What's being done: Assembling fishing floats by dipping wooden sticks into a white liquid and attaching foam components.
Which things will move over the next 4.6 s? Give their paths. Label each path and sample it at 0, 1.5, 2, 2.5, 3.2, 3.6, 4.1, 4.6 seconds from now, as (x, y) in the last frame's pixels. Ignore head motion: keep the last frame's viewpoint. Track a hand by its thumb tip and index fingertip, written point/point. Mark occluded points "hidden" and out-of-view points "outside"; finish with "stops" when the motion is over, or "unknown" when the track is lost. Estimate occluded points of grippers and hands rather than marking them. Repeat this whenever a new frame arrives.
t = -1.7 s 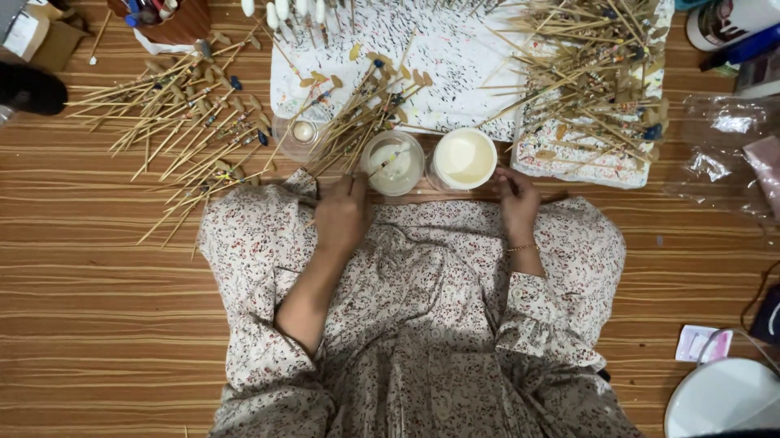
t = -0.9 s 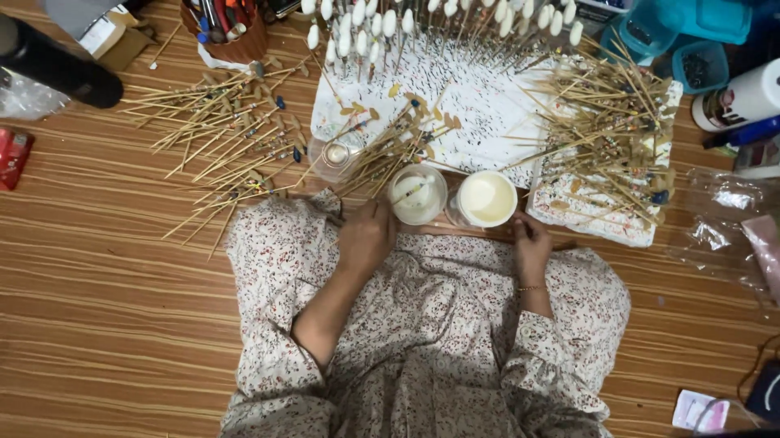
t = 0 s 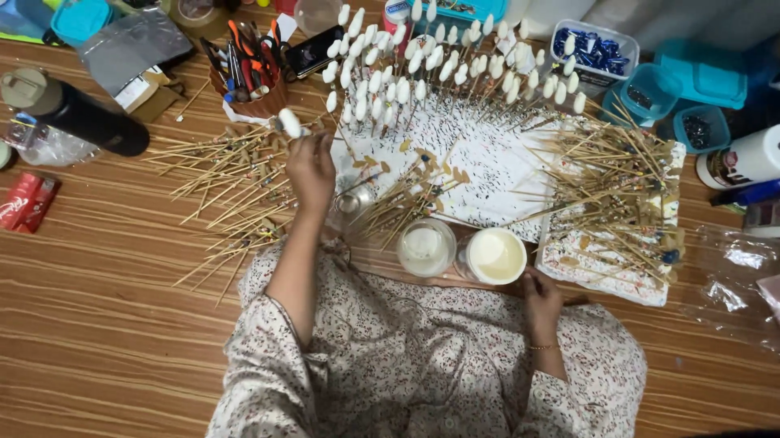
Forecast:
white-headed float stick: (294, 130) (318, 123) (314, 119) (320, 122) (324, 128) stops
wooden stick with painted bands: (352, 187) (352, 187) (352, 187) (352, 187) (352, 187) (355, 188) (467, 278) (475, 299)
small tan oval float head: (385, 167) (385, 167) (385, 167) (385, 167) (385, 167) (393, 166) (510, 282) (516, 302)
left hand: (329, 135)/(327, 138) (331, 135)/(332, 140) (330, 135)/(331, 139) (335, 137)/(331, 135) (324, 171)/(318, 157) (342, 191)/(341, 190) (459, 283)/(460, 279) (463, 308)/(472, 300)
right hand: (526, 277)/(525, 270) (530, 282)/(529, 273) (529, 282)/(529, 274) (528, 282)/(527, 274) (528, 281)/(528, 273) (527, 279)/(527, 272) (536, 290)/(538, 278) (522, 301)/(524, 286)

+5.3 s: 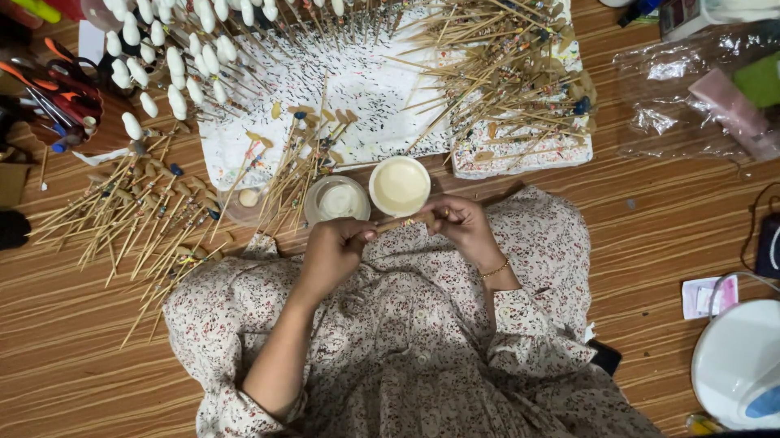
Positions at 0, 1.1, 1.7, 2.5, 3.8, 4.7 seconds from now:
wooden stick with painted bands: (380, 227) (353, 246) (360, 254) (357, 250) (365, 254) (357, 267)
small tan oval float head: (429, 219) (411, 225) (411, 229) (416, 226) hidden (434, 250)
left hand: (366, 236)/(377, 233) (393, 238)/(395, 231) (397, 241)/(403, 244) (406, 233)/(407, 225) (415, 228)/(416, 223) (414, 255)/(415, 248)
right hand: (433, 220)/(426, 207) (415, 227)/(408, 213) (418, 231)/(408, 220) (416, 237)/(411, 215) (422, 223)/(417, 212) (432, 257)/(431, 239)

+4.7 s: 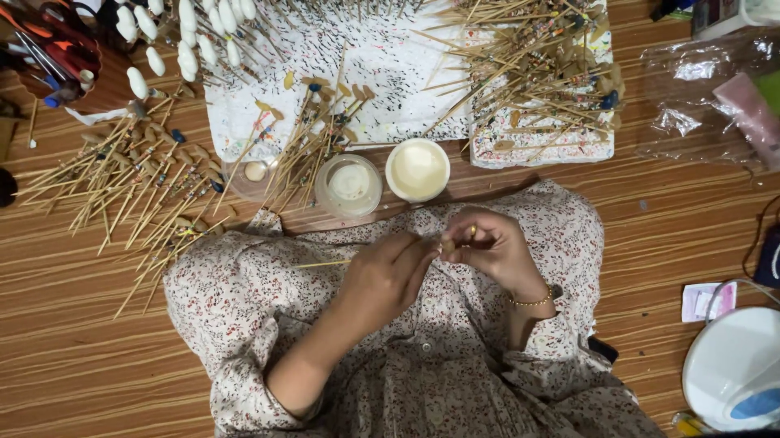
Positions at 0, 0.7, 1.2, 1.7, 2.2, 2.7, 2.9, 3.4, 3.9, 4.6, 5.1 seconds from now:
wooden stick with painted bands: (366, 259) (370, 267) (369, 265) (373, 260) (382, 252) (378, 251) (374, 254) (372, 274) (365, 292) (407, 279) (409, 303)
small tan oval float head: (447, 246) (452, 251) (447, 245) hidden hidden hidden (451, 240) (446, 254) (447, 259) (449, 266) (453, 289)
left hand: (428, 251)/(429, 243) (420, 251)/(434, 248) (434, 246)/(431, 241) (434, 243)/(440, 238) (441, 233)/(444, 227) (431, 240)/(437, 233) (432, 243)/(427, 233) (422, 261)/(426, 258) (421, 267)/(430, 264) (410, 278)/(430, 277) (425, 291)/(428, 318)
right hand: (444, 253)/(446, 235) (448, 258)/(449, 242) (444, 249)/(442, 232) (454, 235)/(450, 224) (454, 224)/(451, 214) (448, 227)/(446, 215) (447, 237)/(442, 221) (447, 257)/(439, 246) (454, 265)/(447, 255) (449, 270)/(441, 260) (453, 290)/(444, 283)

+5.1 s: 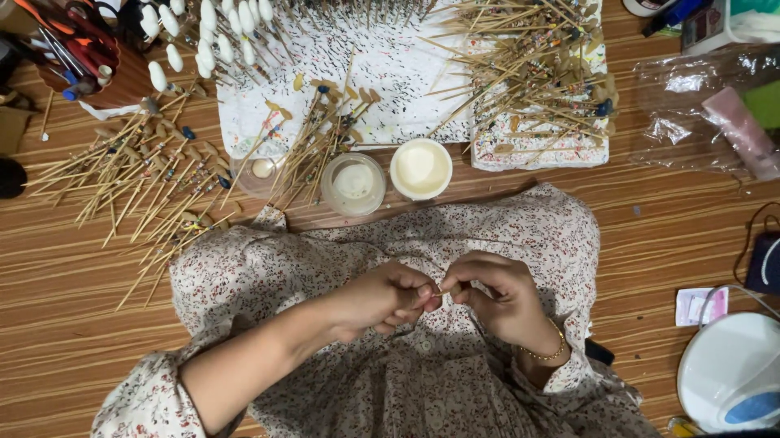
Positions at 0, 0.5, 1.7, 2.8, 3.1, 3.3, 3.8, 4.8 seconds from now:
wooden stick with painted bands: (412, 302) (409, 310) (385, 255) (422, 276) (374, 288) (391, 260) (423, 247) (465, 245)
small tan oval float head: (455, 290) (449, 297) (457, 238) (469, 246) (537, 209) (502, 230) (485, 248) (448, 248)
left hand: (428, 291)/(429, 317) (423, 300)/(418, 313) (394, 252)/(403, 248) (427, 269)/(431, 282) (372, 287)/(382, 299) (389, 266)/(404, 267) (418, 259)/(429, 257) (442, 254)/(446, 240)
right hand: (455, 291)/(446, 282) (462, 283)/(435, 281) (462, 240)/(457, 225) (470, 246)/(467, 229) (546, 205)/(544, 185) (511, 228)/(502, 211) (489, 245)/(486, 236) (459, 246)/(458, 238)

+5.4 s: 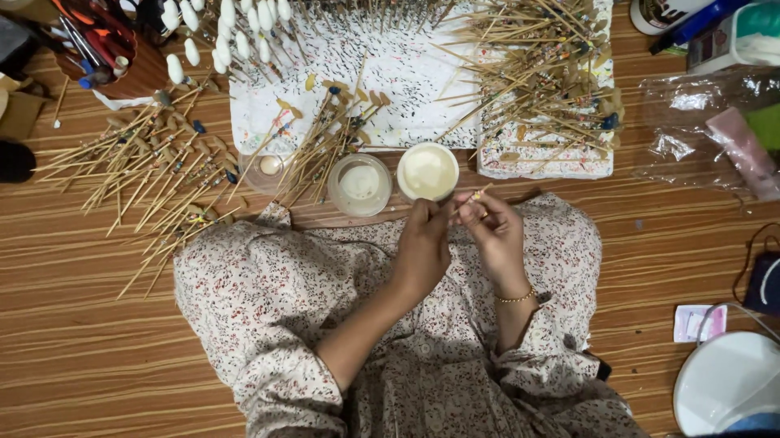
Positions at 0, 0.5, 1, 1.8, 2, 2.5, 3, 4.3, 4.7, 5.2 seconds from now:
wooden stick with painted bands: (463, 204) (489, 196) (479, 199) (475, 195) (471, 195) (472, 192) (472, 192) hidden hidden hidden
float stick with oval head and yellow band: (258, 153) (258, 153) (258, 153) (265, 138) (272, 143) (282, 175) (382, 215) (415, 188) hidden hidden
left hand: (443, 226)/(453, 210) (403, 204)/(407, 199) (312, 155)/(319, 158) (267, 146)/(270, 140) (274, 155)/(275, 148) (291, 173)/(296, 168) (370, 221)/(379, 214) (401, 200)/(404, 195) (413, 176)/(419, 182) (407, 169)/(413, 176)
right hand: (461, 206)/(462, 192) (492, 185)/(488, 185) (471, 197)/(480, 199) (475, 191)/(485, 203) (482, 182)/(487, 192) (485, 171)/(490, 167) (464, 205)/(458, 183) (479, 181)/(480, 168) (472, 184)/(470, 172) (473, 183)/(469, 174)

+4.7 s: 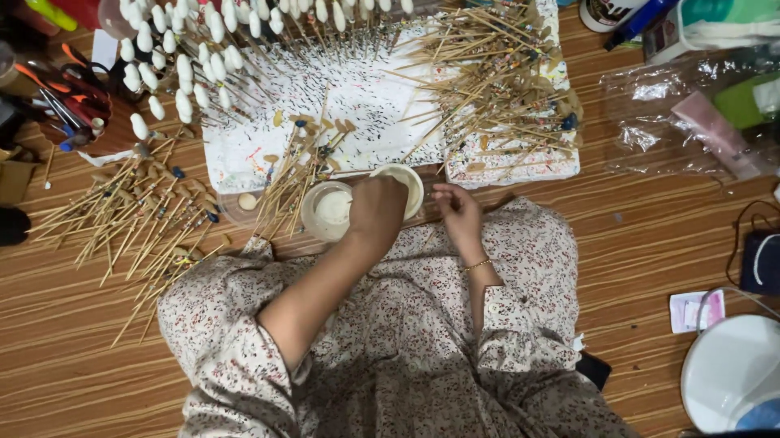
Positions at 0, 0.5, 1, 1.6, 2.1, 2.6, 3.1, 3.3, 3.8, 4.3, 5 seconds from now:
float stick with oval head and yellow band: hidden hidden hidden (355, 216) (364, 230) (356, 235) stops
left hand: (379, 198)/(386, 203) (375, 192)/(382, 198) (381, 192)/(386, 197) (343, 234)/(343, 229) (353, 241)/(356, 235) (345, 248)/(346, 243) (345, 250)/(345, 247) (354, 244)/(355, 240) stops

